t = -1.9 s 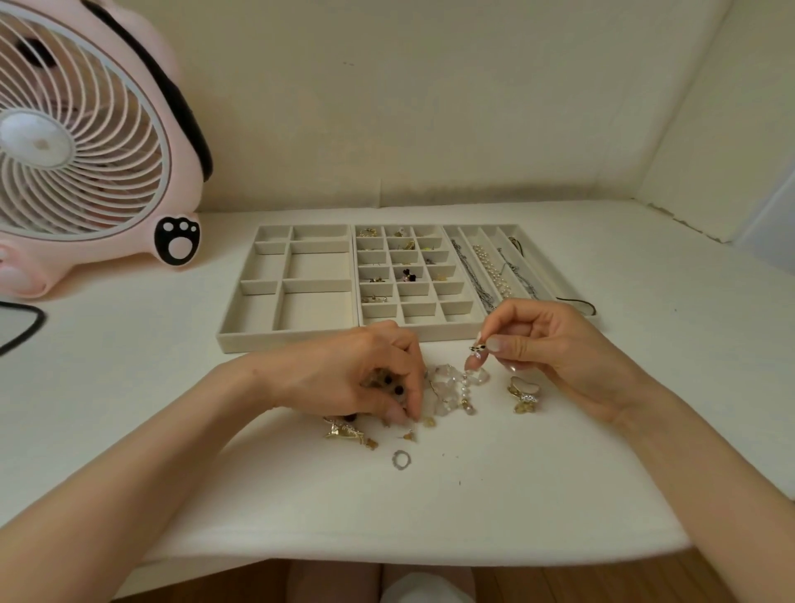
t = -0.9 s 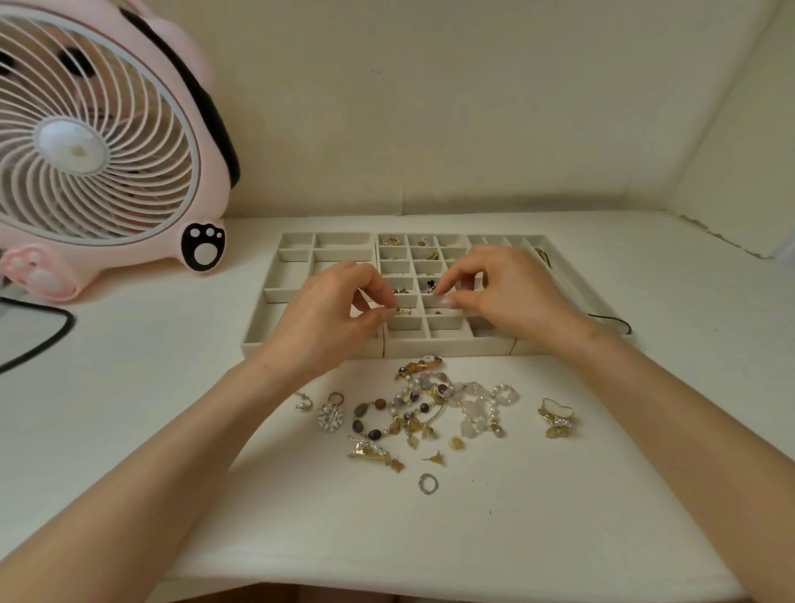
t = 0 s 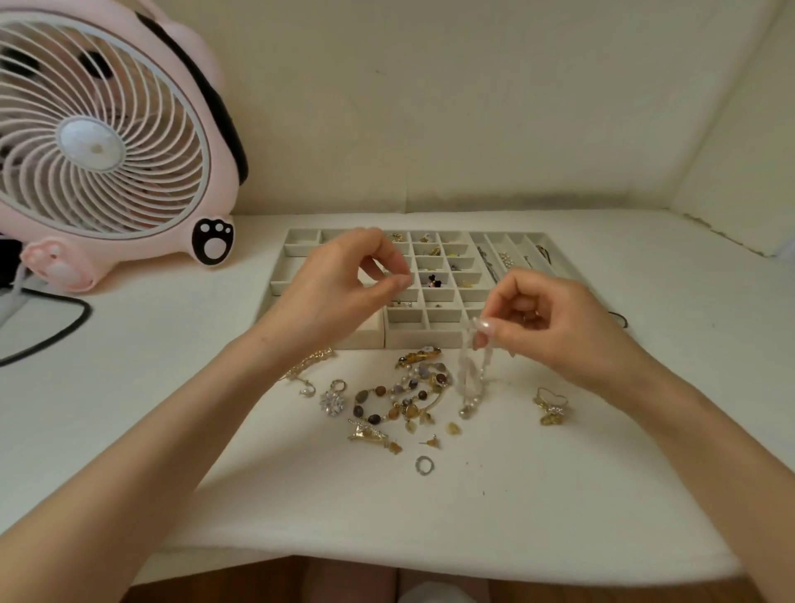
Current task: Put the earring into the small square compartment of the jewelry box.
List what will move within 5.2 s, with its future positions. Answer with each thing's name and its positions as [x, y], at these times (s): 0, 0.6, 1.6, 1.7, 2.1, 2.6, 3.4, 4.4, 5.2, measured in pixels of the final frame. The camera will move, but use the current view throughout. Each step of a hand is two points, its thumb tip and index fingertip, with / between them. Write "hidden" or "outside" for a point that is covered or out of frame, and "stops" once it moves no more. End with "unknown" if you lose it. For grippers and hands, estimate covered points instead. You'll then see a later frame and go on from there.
clear bead bracelet: [473, 354] [454, 369] [471, 371] [471, 371] [471, 371] [471, 371] hidden hidden hidden
starfish hair clip: [369, 436] [369, 436] [369, 436] [369, 436] [369, 436] [369, 436] [363, 427] [344, 446] [344, 444]
left hand: [412, 275]/[410, 273] [448, 412]/[443, 402] [439, 263]/[426, 276] [443, 270]/[434, 282] [466, 282]/[451, 284] [418, 343]/[411, 339] [388, 451]/[381, 429] [344, 451]/[341, 428] [344, 380]/[335, 370]
right hand: [474, 328]/[486, 326] [452, 356]/[463, 358] [470, 337]/[474, 346] [474, 336]/[478, 345] [493, 323]/[499, 335] [495, 331]/[498, 343] [423, 380]/[414, 376] [420, 361]/[418, 361] [420, 349]/[411, 355]

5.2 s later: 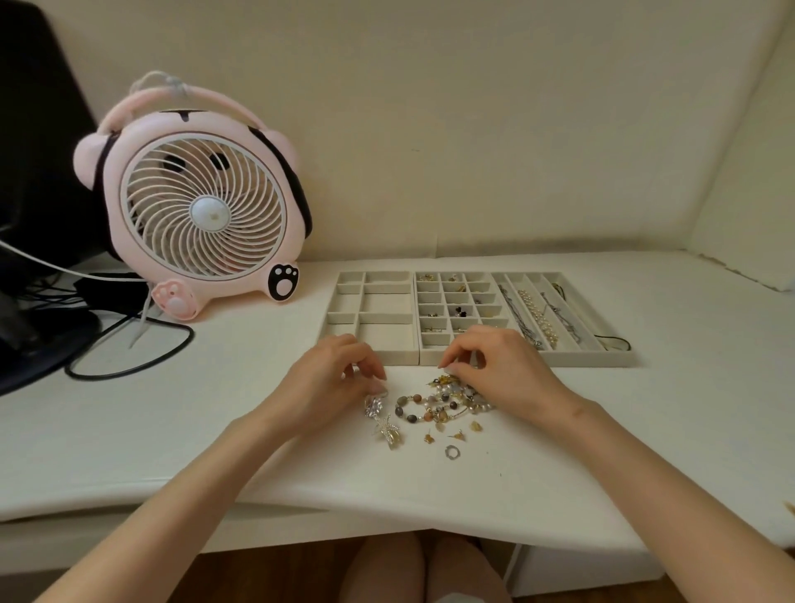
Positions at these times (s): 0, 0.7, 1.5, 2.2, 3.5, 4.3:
silver ring: [452, 453] [451, 453] [458, 455] [463, 433] hidden hidden
left hand: [387, 387]/[380, 380] [390, 401]/[376, 389] [486, 306]/[478, 306] [485, 304]/[483, 302] [461, 380]/[450, 368] [446, 364]/[441, 359]
right hand: [448, 364]/[440, 368] [442, 462]/[438, 448] [447, 456]/[451, 448] [457, 428]/[463, 422] [456, 374]/[454, 370] [460, 399]/[463, 383]

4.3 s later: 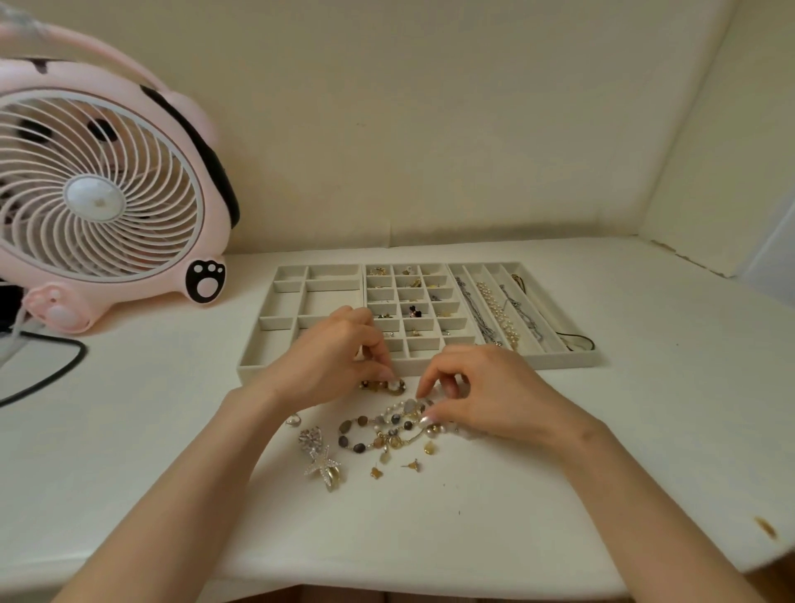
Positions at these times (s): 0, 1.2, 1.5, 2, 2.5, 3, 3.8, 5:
multicolored stone bead bracelet: [375, 430] [390, 418] stops
left hand: [398, 376]/[392, 369] [412, 386]/[405, 379] [412, 377]/[405, 375] [407, 367]/[406, 366] [410, 380]/[411, 374] [428, 399]/[428, 391] [400, 350]/[400, 342] [367, 316]/[370, 313]
right hand: [414, 418]/[417, 398] [429, 384]/[440, 381] [447, 350]/[443, 345] [467, 355]/[451, 334] [458, 351]/[448, 343] [455, 357]/[447, 342] [459, 355]/[447, 338] [407, 349]/[395, 342]

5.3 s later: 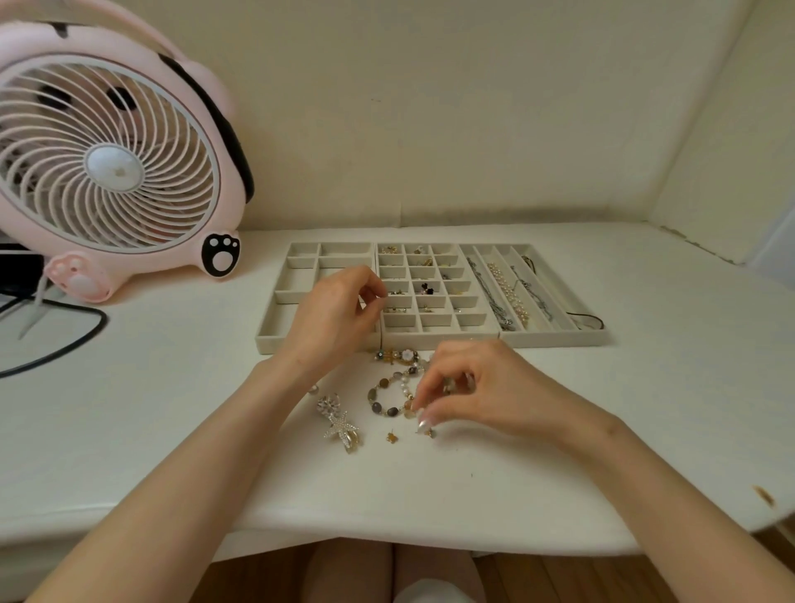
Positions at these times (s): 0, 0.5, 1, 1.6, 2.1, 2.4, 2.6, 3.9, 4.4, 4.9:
gold stud earring with long post: [429, 433] [437, 345] hidden hidden hidden hidden hidden hidden hidden hidden
small gold stud earring: [391, 438] [391, 438] [391, 438] [436, 322] [442, 304] [449, 297] hidden hidden hidden hidden
gold claw hair clip: [516, 393] [516, 393] [516, 393] [516, 393] [516, 393] [516, 393] [516, 393] [516, 393] [518, 387] [450, 357]
left hand: [381, 296]/[385, 295] [386, 301]/[390, 300] [391, 300]/[396, 297] [388, 303]/[393, 303] [389, 303]/[396, 304] [389, 304]/[396, 305] [389, 306]/[397, 306] [378, 293]/[387, 291] [357, 273]/[368, 271] [318, 353]/[312, 350]
right hand: [409, 425]/[410, 409] [433, 347]/[438, 343] [405, 375]/[401, 363] [434, 324]/[433, 322] [439, 302]/[440, 296] [451, 295]/[447, 294] [443, 309]/[441, 306] [462, 323]/[464, 322] [502, 394]/[488, 378] [445, 352]/[435, 345]

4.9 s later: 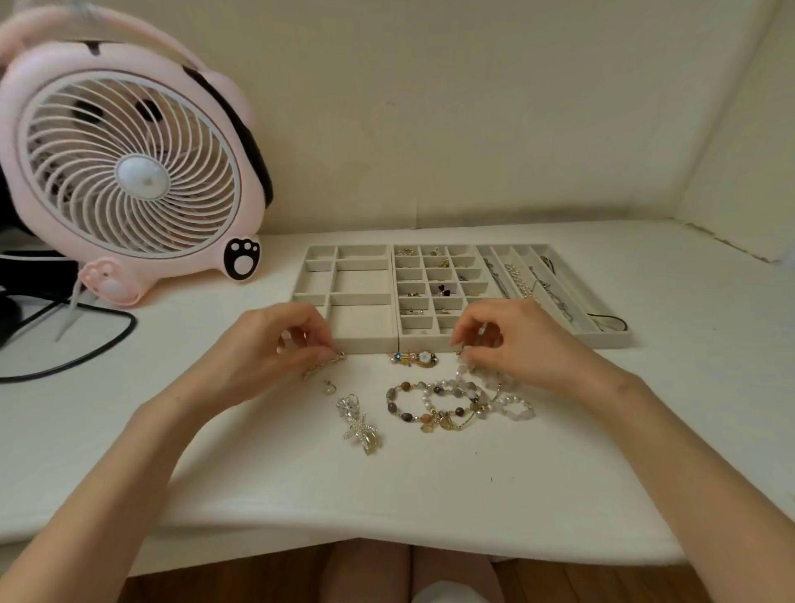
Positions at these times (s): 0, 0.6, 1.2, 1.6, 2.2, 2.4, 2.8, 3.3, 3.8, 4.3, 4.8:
multicolored stone bead bracelet: [429, 403] [429, 403] [429, 403] [429, 403] [429, 403] [429, 403] [427, 398] [421, 387] [411, 395] stops
gold claw hair clip: [468, 359] [463, 371] [461, 376] [461, 376] [459, 372] [477, 360] [481, 357] [478, 357] [481, 359] hidden hidden
gold hair clip with white flower: [415, 359] [415, 359] [415, 359] [415, 359] [415, 359] [415, 359] [415, 359] [415, 359] [415, 359] [415, 359] [394, 366]
pearl earring: [329, 388] [336, 388] [453, 321] hidden hidden hidden hidden hidden hidden hidden hidden
left hand: [337, 355]/[331, 352] [342, 392]/[338, 376] [455, 323]/[450, 310] [488, 319]/[482, 302] [445, 353]/[431, 345] [445, 371]/[434, 361] [437, 384]/[425, 380] [422, 344]/[415, 342] [409, 312]/[405, 314] [322, 370]/[314, 358] [331, 385]/[320, 368]
right hand: [463, 354]/[452, 347] [454, 350]/[445, 347] [507, 303]/[499, 300] [519, 295]/[513, 293] [452, 378]/[448, 364] [473, 352]/[472, 351] [484, 346]/[484, 344] [488, 363]/[484, 361] [493, 372]/[490, 363] [434, 342]/[428, 341] [400, 363]/[401, 357]

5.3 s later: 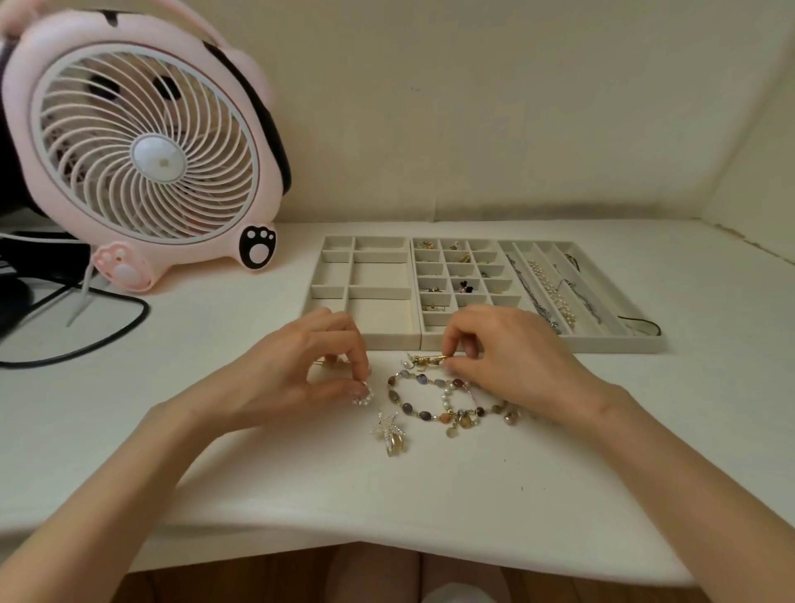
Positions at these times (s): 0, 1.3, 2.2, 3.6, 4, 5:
starfish hair clip: [390, 435] [390, 435] [390, 435] [377, 365] [324, 308] hidden
gold claw hair clip: hidden [509, 359] [502, 344] hidden hidden hidden
gold hair clip with white flower: [425, 362] [444, 362] stops
crystal flower hoop earring: [361, 394] hidden [364, 391] [368, 394] [368, 394] [364, 327]
left hand: [374, 391]/[369, 387] [394, 386]/[396, 384] [387, 354]/[378, 355] [387, 378]/[378, 349] [337, 293]/[315, 281] [373, 338]/[360, 326]
right hand: [441, 358]/[443, 357] [482, 309]/[481, 310] [499, 350]/[501, 343] [417, 323]/[410, 327] [419, 328]/[410, 330] [413, 337]/[405, 341]

